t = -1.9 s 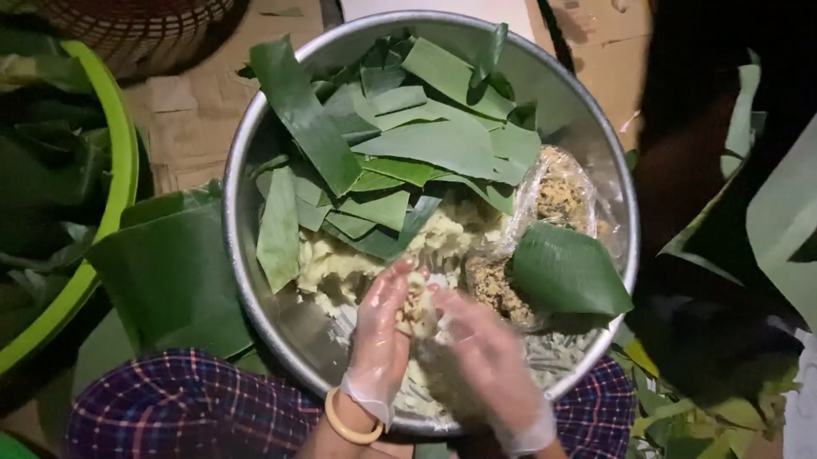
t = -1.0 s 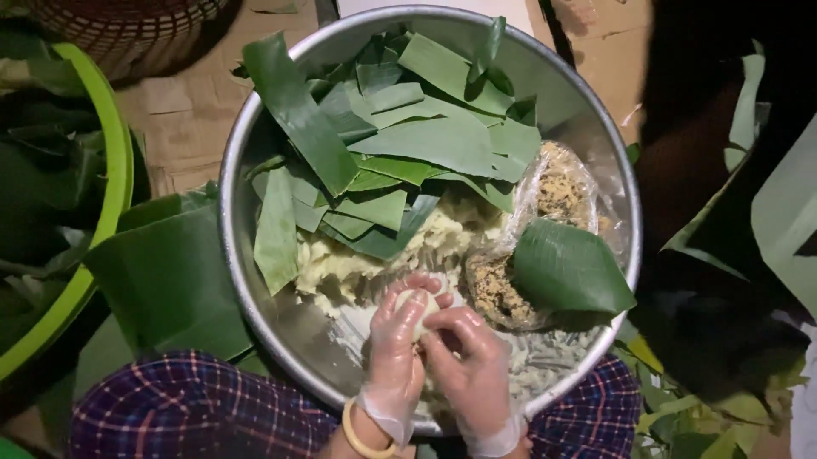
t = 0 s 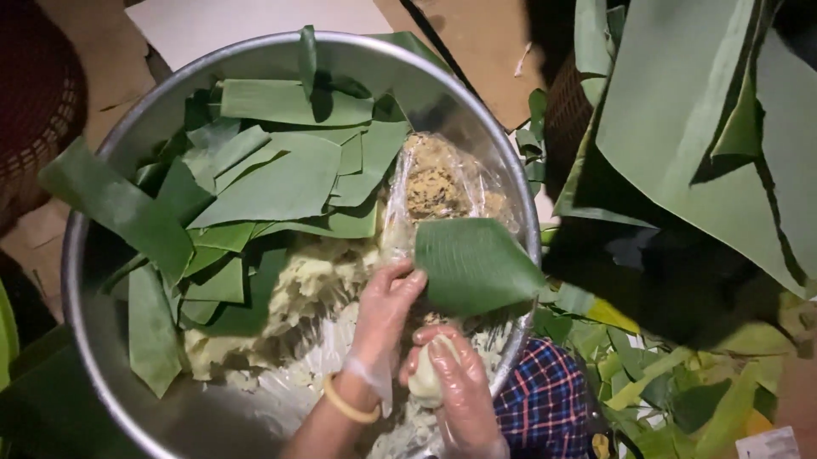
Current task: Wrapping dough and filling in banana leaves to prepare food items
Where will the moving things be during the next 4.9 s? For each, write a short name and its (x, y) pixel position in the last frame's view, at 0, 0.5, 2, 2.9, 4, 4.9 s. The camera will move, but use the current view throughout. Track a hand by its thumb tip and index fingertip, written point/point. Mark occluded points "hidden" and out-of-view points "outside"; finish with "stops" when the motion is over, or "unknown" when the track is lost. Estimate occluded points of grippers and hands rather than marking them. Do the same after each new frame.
large metal basin: (301, 259) (301, 259) (301, 259) (301, 259) (301, 259) (367, 272)
filled dough ball: (431, 370) (337, 352) (342, 378) hidden hidden hidden
curved dark green banana leaf piece: (475, 265) (327, 405) (354, 430) (312, 376) (289, 422) hidden
left hand: (422, 280)/(413, 262) (306, 339)/(333, 310) (345, 379)/(355, 336) (323, 364)/(317, 339) (202, 403)/(217, 416) (201, 448)/(129, 450)
right hand: (432, 346)/(418, 339) (330, 363)/(322, 312) (497, 302)/(491, 267) (334, 406)/(308, 354) (348, 441)/(348, 367) (299, 392)/(274, 346)

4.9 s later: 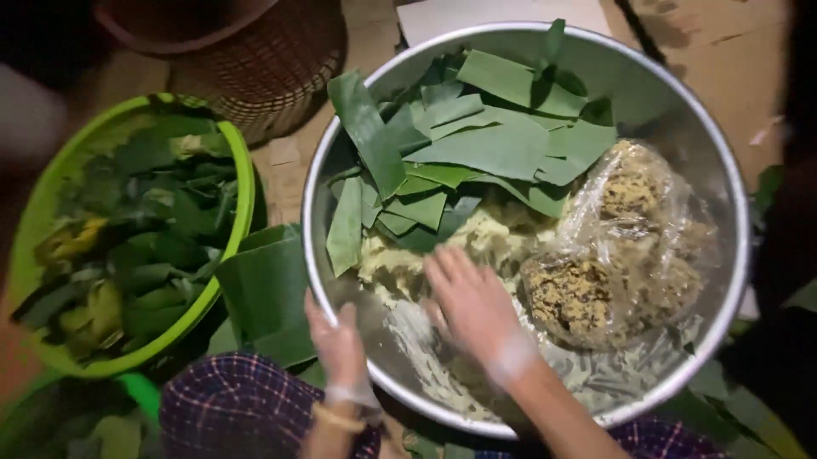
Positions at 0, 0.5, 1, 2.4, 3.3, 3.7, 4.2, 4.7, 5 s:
large metal basin: (526, 232) (544, 220) (468, 231) (563, 162) (534, 168) stops
rectangular banana leaf wrapper: (271, 300) (271, 300) (271, 300) (271, 300) (345, 361) (354, 343) stops
pale dough piece: hidden hidden hidden hidden (504, 384) (333, 380) (338, 363) (361, 354) (360, 362)
left hand: (347, 303)/(304, 278) (334, 294)/(317, 281) (307, 325)/(301, 314) (350, 442)/(350, 430) (343, 423)/(339, 385) (328, 389)/(319, 367) (340, 371)/(331, 345) (356, 361)/(352, 345) (347, 380)/(346, 352)
right hand: (432, 302)/(427, 255) (432, 299)/(434, 294) (490, 369)/(459, 343) (500, 348)/(521, 325) (495, 375)/(494, 369) (356, 371)/(349, 364) (351, 359)/(351, 347) (368, 413)/(360, 406) (569, 304)/(559, 268)

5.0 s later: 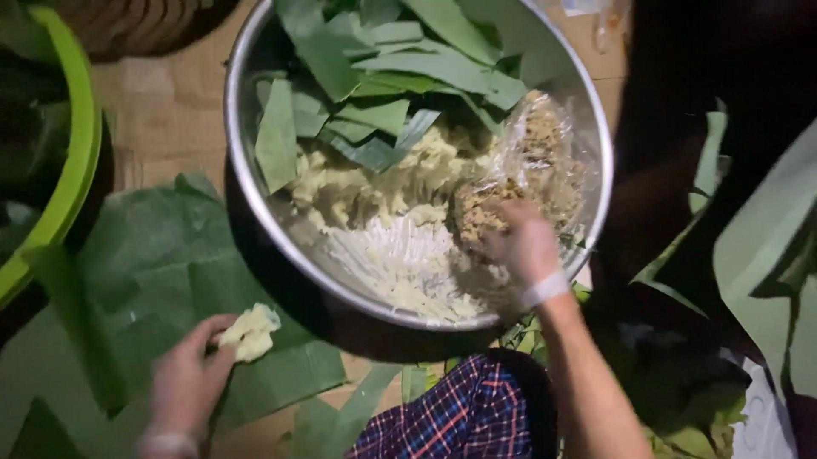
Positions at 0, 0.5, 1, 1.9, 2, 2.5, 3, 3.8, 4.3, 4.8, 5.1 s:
pale dough piece: (251, 333) (244, 328) (213, 337) (206, 338) (180, 338) (135, 344) (68, 355) stops
left hand: (231, 355)/(231, 324) (228, 355)/(223, 325) (223, 353)/(221, 334) (204, 342)/(206, 334) (183, 349)/(189, 337) outside (59, 392)/(82, 368) (97, 305)/(62, 295) (48, 317)/(42, 302) (107, 320)/(110, 307) (99, 318)/(97, 285)
right hand: (479, 245)/(471, 216) (502, 228)/(496, 224) (255, 341)/(239, 328) (235, 366)/(225, 325) (219, 361)/(207, 326) (114, 352)/(107, 295) (182, 270)/(189, 227) (187, 274)/(166, 237) (211, 306)/(197, 282) (185, 392)/(146, 328) (178, 386)/(149, 331)

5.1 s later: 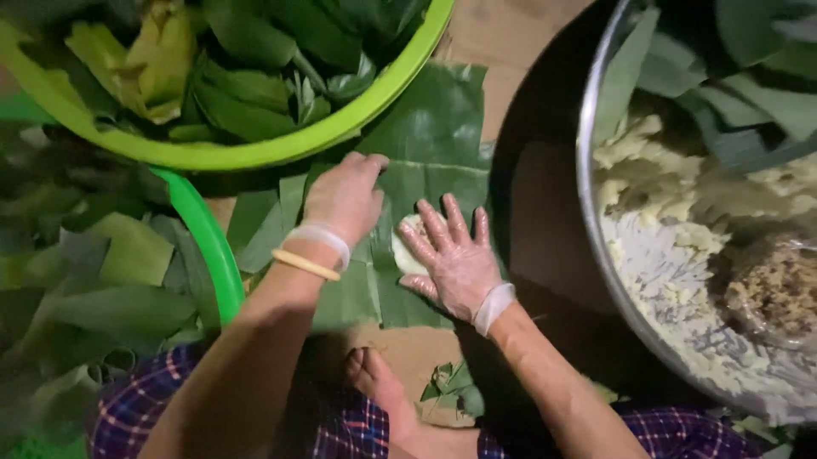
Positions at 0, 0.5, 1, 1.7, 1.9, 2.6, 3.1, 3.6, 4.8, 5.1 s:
rectangular banana leaf wrapper: (434, 245) (433, 268) (443, 265) (447, 271) (445, 280) (411, 253) (427, 243) (418, 256) (377, 12) (377, 12)
glossy square banana leaf: (431, 117) (431, 117) (431, 117) (431, 117) (431, 117) (431, 117) (431, 117) (431, 117) (448, 189) (444, 211)
left hand: (377, 194)/(384, 163) (379, 209)/(382, 211) (403, 300)/(400, 289) (395, 303)/(407, 300) (394, 304)/(407, 300) (385, 239)/(393, 243) (386, 235)/(381, 226) (389, 238)/(387, 217) (414, 229)/(394, 234) (430, 261)/(395, 269)
right hand: (406, 288)/(406, 227) (457, 222)/(462, 214) (370, 241)/(380, 185) (516, 252)/(507, 227) (588, 313)/(575, 299) (428, 255)/(423, 212) (393, 225)/(403, 178) (432, 270)/(444, 210) (613, 259)/(617, 255) (635, 294)/(625, 275)

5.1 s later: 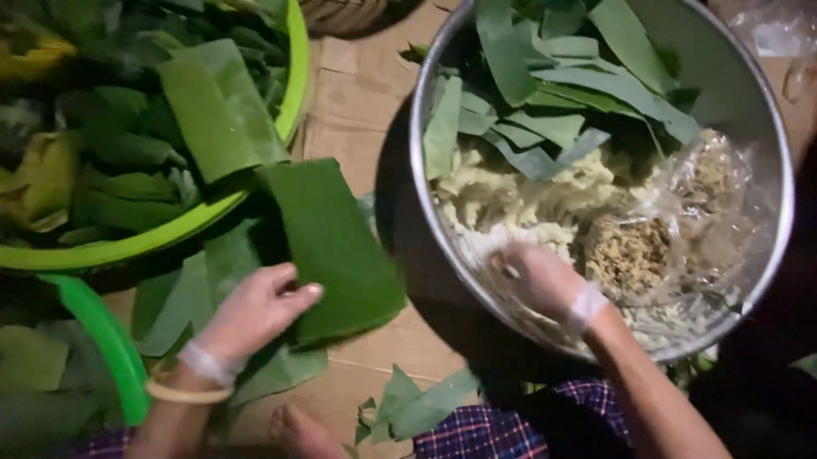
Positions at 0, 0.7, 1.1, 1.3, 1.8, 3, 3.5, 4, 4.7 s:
glossy square banana leaf: (332, 250) (353, 286) (349, 270) (353, 269) (345, 273) stops
pale dough piece: hidden hidden hidden (503, 279) (349, 267) (360, 275) (360, 273) (361, 279) (336, 267)
left hand: (323, 294)/(295, 310) (309, 303)/(300, 305) (306, 305)/(294, 311) (301, 297)/(287, 300) (338, 274)/(338, 263) (348, 271)/(346, 265) (341, 281)/(345, 262) (349, 270)/(342, 258) (326, 283)/(323, 274)
right hand: (498, 279)/(491, 266) (490, 259)/(482, 226) (467, 255)/(471, 248) (485, 281)/(486, 297) (352, 276)/(356, 264) (566, 280)/(545, 261) (646, 285)/(646, 289) (681, 287)/(678, 267) (331, 287)/(330, 269)

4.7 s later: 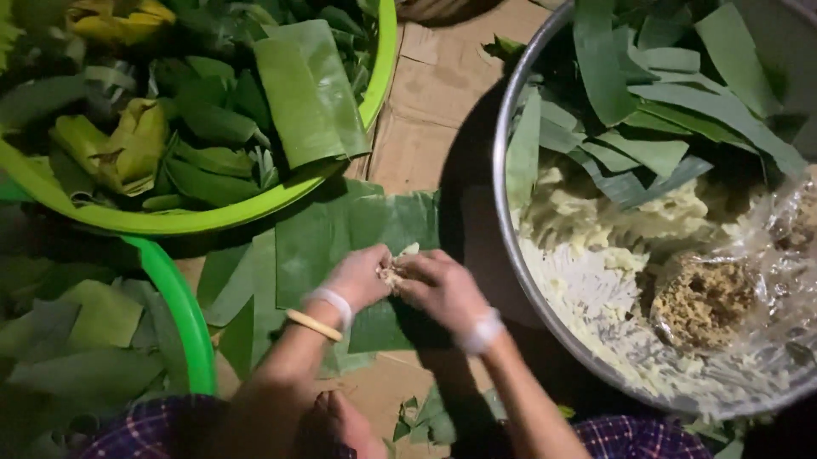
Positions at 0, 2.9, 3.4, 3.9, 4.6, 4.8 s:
pale dough piece: (401, 268) hidden (395, 252) (416, 266) (424, 267) hidden
bright green banana leaf piece: hidden (689, 158) outside (562, 207) (583, 197) (583, 197)
left hand: (390, 282)/(386, 272) (663, 188)/(673, 159) outside (502, 134)/(516, 119) (414, 268)/(412, 258) (387, 256)/(384, 260)

